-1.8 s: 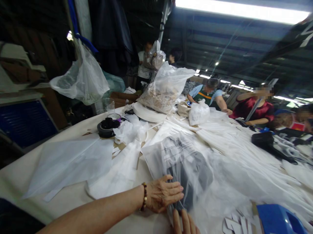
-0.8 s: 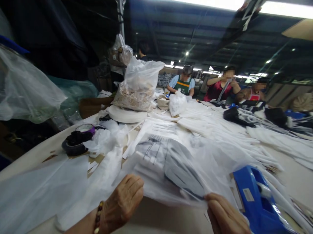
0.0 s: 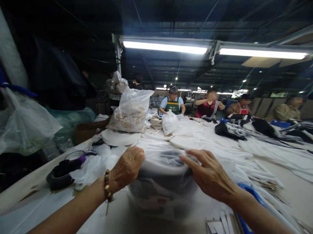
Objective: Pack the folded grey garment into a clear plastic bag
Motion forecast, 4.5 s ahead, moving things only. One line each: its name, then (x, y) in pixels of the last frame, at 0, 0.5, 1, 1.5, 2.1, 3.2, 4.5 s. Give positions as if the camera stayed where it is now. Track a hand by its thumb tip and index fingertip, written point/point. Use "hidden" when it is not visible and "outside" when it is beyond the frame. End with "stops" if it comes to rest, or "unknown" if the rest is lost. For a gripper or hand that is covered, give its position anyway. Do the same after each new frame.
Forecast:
clear plastic bag with folded grey garment: (163, 182) (158, 179) (164, 168) (164, 165) (166, 169) (163, 170) (166, 178)
left hand: (141, 158)/(144, 164) (139, 165)/(137, 173) (138, 153)/(141, 156) (138, 150)/(140, 154) (140, 150)/(139, 156) (139, 150)/(137, 157) (155, 160)/(147, 163)
right hand: (196, 166)/(181, 158) (192, 171)/(179, 163) (202, 151)/(188, 154) (192, 153)/(190, 152) (193, 149)/(193, 150) (187, 149)/(184, 153) (188, 163)/(191, 163)

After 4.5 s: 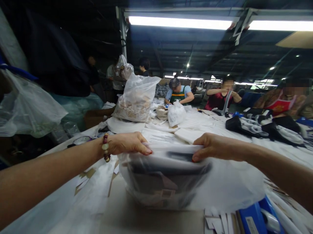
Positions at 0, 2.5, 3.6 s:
clear plastic bag with folded grey garment: (165, 177) (161, 205) (165, 192)
left hand: (154, 157)/(146, 158) outside (154, 213)/(155, 217)
right hand: (192, 162)/(196, 162) outside outside

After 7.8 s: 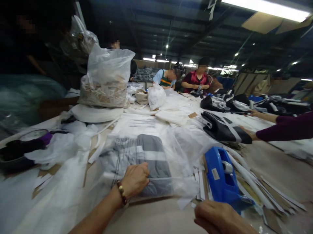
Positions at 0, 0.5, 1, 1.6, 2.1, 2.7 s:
clear plastic bag with folded grey garment: (142, 166) (138, 165) (139, 163) (136, 166) (132, 164) (134, 164)
left hand: (144, 180)/(144, 179) (145, 180)/(145, 181) (151, 178)/(148, 177) (71, 216)/(100, 202) (86, 196)/(92, 201) (90, 188)/(93, 194)
right hand: (190, 209)/(192, 221) (158, 179)/(162, 176) (149, 203)/(149, 183) (150, 202)/(148, 182) (151, 201)/(147, 183) (154, 200)/(148, 183)

